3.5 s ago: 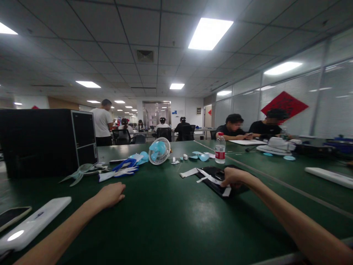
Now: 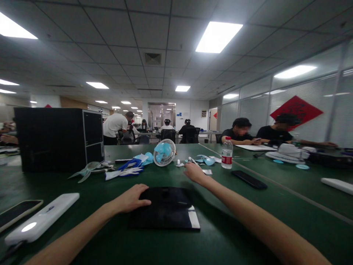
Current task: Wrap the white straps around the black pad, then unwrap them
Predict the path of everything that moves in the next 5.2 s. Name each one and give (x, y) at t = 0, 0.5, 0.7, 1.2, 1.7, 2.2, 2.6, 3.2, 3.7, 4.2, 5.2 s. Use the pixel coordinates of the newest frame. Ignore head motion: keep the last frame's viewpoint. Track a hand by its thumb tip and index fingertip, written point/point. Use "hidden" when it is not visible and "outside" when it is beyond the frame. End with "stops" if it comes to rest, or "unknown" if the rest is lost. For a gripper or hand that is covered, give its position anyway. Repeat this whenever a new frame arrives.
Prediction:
white straps joined by a silver strip: (200, 167) (197, 166) (198, 165) (204, 154) (198, 150) (163, 172) (163, 179) (162, 209) stops
left hand: (150, 202)/(149, 188) (151, 203)/(150, 188) (150, 203)/(150, 188) (151, 202)/(150, 188) (152, 200)/(150, 187) (139, 167)/(143, 166) (148, 174)/(146, 182) (147, 209)/(139, 214) (145, 209)/(140, 214) (149, 211)/(158, 212) (149, 211)/(158, 212)
right hand: (184, 173)/(185, 170) (202, 172)/(202, 172) (205, 170)/(203, 172) (212, 159)/(211, 162) (210, 154)/(209, 158) (188, 180)/(189, 186) (187, 184)/(187, 187) (188, 204)/(188, 206) (188, 206)/(187, 205) (187, 207)/(186, 207) (166, 241)/(157, 225)

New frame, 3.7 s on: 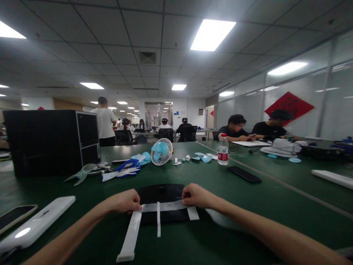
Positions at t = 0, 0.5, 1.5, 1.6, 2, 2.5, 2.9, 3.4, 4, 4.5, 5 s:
black pad: (162, 202) (162, 202) (162, 202) (162, 202) (162, 202) (162, 202) (162, 202) (162, 202) (162, 202) (161, 202) (184, 186)
left hand: (142, 207)/(136, 213) (146, 210)/(154, 210) (145, 209)/(154, 211) (144, 209)/(154, 210) (144, 209)/(154, 210) (146, 210)/(156, 214) (144, 212)/(151, 216) (139, 212)/(141, 212) (142, 199)/(140, 202) (126, 191)/(124, 193) (124, 195)/(123, 195)
right hand: (184, 202)/(183, 202) (183, 204)/(182, 204) (162, 237)/(154, 223) (164, 242)/(155, 226) (165, 245)/(156, 233) (160, 231)/(152, 212) (174, 225)/(167, 212) (186, 213)/(188, 214) (180, 199)/(177, 196) (163, 193)/(160, 188) (188, 172)/(188, 173)

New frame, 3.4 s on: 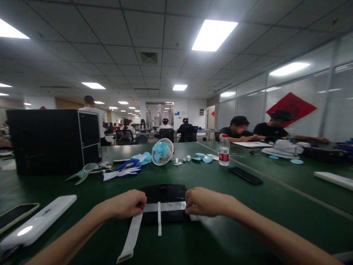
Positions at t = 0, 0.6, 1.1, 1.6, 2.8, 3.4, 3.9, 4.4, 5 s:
black pad: (164, 201) (164, 201) (162, 202) (185, 187) (226, 184) stops
white straps joined by a silver strip: (159, 207) (159, 207) (159, 207) (159, 207) (159, 207) (215, 179) (213, 179) (212, 180) (210, 175)
left hand: (140, 212)/(142, 212) (143, 199)/(141, 202) (127, 191)/(125, 193) (125, 195)/(124, 195) stops
right hand: (187, 213)/(189, 215) (181, 200)/(178, 196) (164, 193)/(161, 188) (189, 172)/(189, 173) (225, 175)/(234, 178) (231, 191)/(238, 192) unknown

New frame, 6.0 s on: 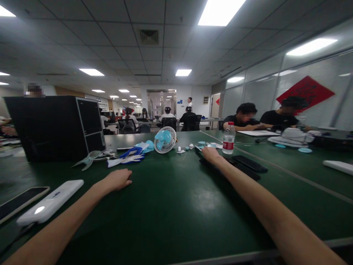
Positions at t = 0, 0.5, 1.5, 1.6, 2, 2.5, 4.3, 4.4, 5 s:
black pad: (234, 166) (234, 166) (229, 173) (228, 173) (239, 183) (222, 193) (166, 194) stops
white straps joined by a silver strip: (200, 149) (203, 154) (203, 154) (203, 154) (203, 154) (203, 154) (203, 148) (202, 146) (172, 148)
left hand: (130, 182)/(129, 181) (130, 183)/(128, 181) (130, 183)/(129, 181) (130, 183)/(129, 180) (130, 183)/(129, 181) (130, 183)/(129, 181) (152, 188)/(151, 174) (152, 188)/(151, 174) (140, 157)/(141, 153)
right hand: (202, 154)/(203, 154) (226, 167)/(227, 165) (230, 163)/(231, 161) (230, 163)/(231, 162) (239, 172)/(239, 171) (218, 177)/(216, 175) (203, 157)/(207, 158) (204, 154)/(208, 154) (193, 151)/(189, 151)

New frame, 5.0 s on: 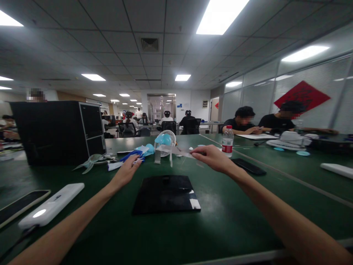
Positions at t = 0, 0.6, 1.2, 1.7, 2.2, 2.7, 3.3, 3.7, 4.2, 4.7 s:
white straps joined by a silver strip: (172, 151) (160, 164) (164, 172) (163, 194) (163, 197) (164, 197) (158, 199) (160, 198) (160, 198) (163, 197)
left hand: (141, 160)/(141, 156) (145, 161)/(145, 168) (150, 168)/(148, 175) (150, 194)/(144, 197) (150, 197)/(145, 200) (151, 198)/(163, 195) (151, 198)/(165, 200) (152, 198)/(164, 200) (151, 199)/(164, 201) (152, 200)/(158, 201)
right hand: (192, 154)/(189, 154) (186, 165)/(181, 164) (188, 174)/(187, 173) (189, 189)/(187, 190) (188, 193)/(187, 192) (189, 196)/(188, 192) (174, 205)/(161, 205) (172, 217)/(166, 221) (167, 215)/(161, 208) (175, 207)/(175, 205)

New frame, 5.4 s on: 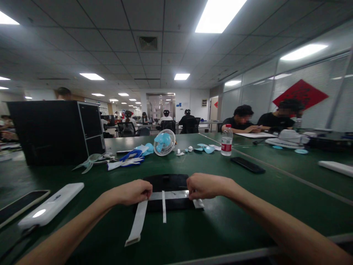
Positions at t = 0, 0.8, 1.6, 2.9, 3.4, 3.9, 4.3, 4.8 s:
black pad: (167, 191) (167, 191) (170, 187) (228, 172) stops
white straps joined by a silver strip: (164, 196) (166, 192) (166, 192) (166, 192) (218, 168) (218, 167) (213, 162) (208, 139)
left hand: (146, 197)/(148, 199) (146, 192)/(147, 194) (132, 185)/(133, 184) stops
right hand: (191, 199)/(193, 200) (185, 184)/(184, 184) (173, 174)/(173, 173) (228, 174)/(241, 178) (229, 179)/(238, 179) (233, 180)/(236, 176) (226, 165)/(229, 166) (212, 144)/(212, 144)

